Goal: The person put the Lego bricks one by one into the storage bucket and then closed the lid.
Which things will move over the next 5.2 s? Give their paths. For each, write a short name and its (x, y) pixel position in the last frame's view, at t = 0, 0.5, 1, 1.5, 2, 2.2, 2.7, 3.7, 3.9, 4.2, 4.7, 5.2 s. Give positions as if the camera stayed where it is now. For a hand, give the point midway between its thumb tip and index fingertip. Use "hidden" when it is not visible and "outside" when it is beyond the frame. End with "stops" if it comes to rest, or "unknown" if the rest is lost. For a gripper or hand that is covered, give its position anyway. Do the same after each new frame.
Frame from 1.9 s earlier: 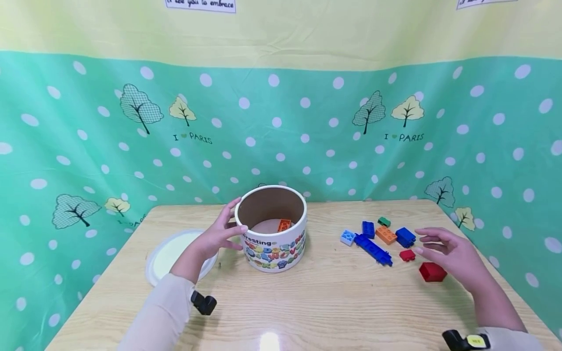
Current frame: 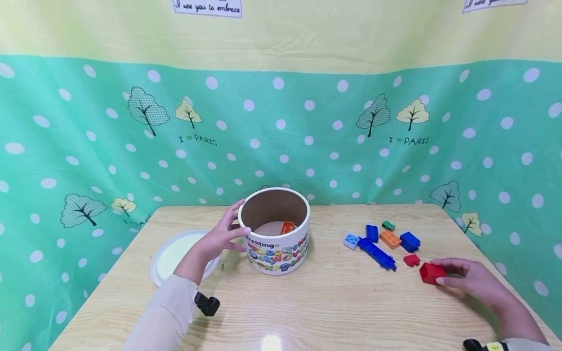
large red brick: (432, 274) (421, 260) (400, 246) (377, 240) (360, 232) (349, 226) (324, 212) (294, 188) (289, 187) (283, 187) (263, 233) (263, 233)
right hand: (433, 274) (423, 261) (403, 244) (380, 239) (362, 231) (350, 225) (324, 209) (290, 185) (285, 184) (280, 184) (281, 183) (286, 186)

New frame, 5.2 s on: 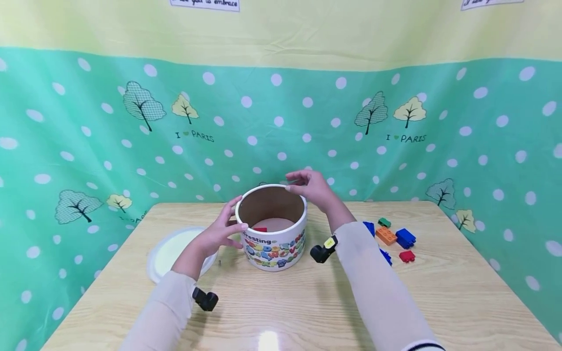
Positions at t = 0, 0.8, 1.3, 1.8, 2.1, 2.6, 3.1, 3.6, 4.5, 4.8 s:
right hand: (283, 183) (299, 191) (306, 200) (324, 208) (336, 215) (356, 220) (373, 226) (385, 228) (405, 240) (406, 248)

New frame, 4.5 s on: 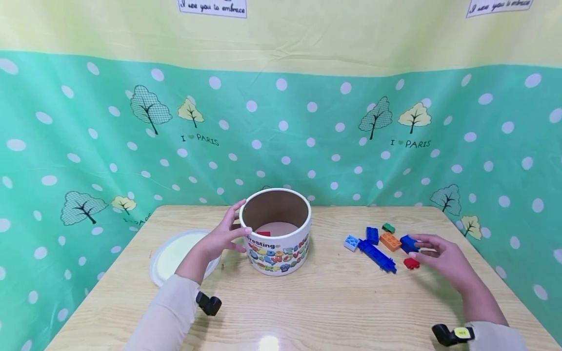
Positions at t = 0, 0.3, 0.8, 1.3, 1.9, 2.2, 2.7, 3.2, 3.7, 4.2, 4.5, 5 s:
small red brick: (411, 263) (411, 263) (410, 263) (411, 263) (394, 244) (378, 234) (353, 215) (333, 199) (310, 193) (294, 189) (288, 193) (267, 228)
right hand: (410, 245) (411, 254) (408, 260) (409, 266) (394, 247) (378, 236) (351, 216) (329, 200) (307, 193) (290, 190) (284, 194) (289, 193)

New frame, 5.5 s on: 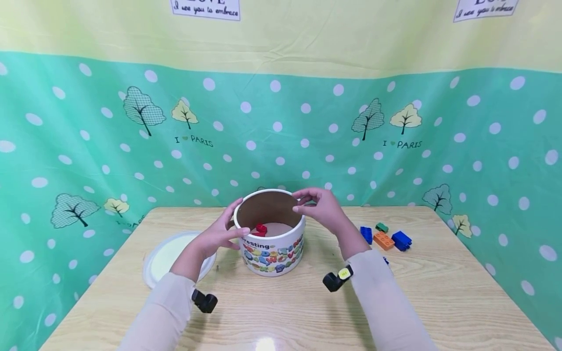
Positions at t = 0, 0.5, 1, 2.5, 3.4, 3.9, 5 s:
long blue brick: (371, 255) (371, 255) (371, 255) (369, 253) (370, 256) (368, 247) (347, 222)
right hand: (291, 202) (305, 211) (342, 222) (375, 262) (378, 264) (378, 255) (358, 233)

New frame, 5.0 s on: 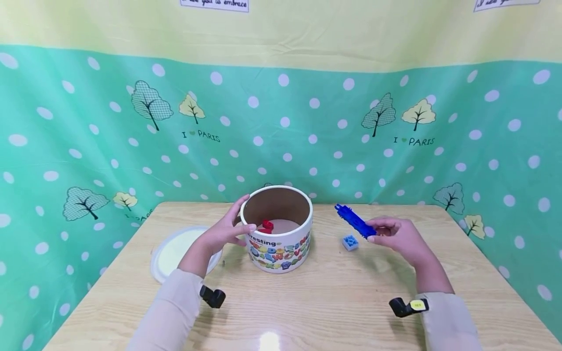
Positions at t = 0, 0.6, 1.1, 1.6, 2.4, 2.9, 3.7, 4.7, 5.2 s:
long blue brick: (356, 221) (348, 205) (335, 195) (315, 187) (285, 187) (280, 194) (280, 227) stops
right hand: (366, 232) (359, 214) (346, 202) (325, 194) (294, 191) (288, 195) (297, 191) (337, 210) (346, 223)

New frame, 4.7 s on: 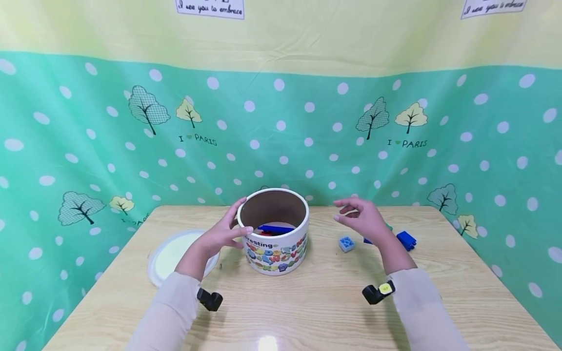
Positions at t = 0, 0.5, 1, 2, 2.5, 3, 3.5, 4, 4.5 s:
light blue square brick: (346, 244) (346, 244) (346, 244) (345, 242) (343, 235) (339, 225) (332, 213) (320, 199) (300, 190)
right hand: (332, 211) (342, 224) (346, 237) (344, 243) (342, 236) (338, 227) (330, 215) (318, 201) (297, 192)

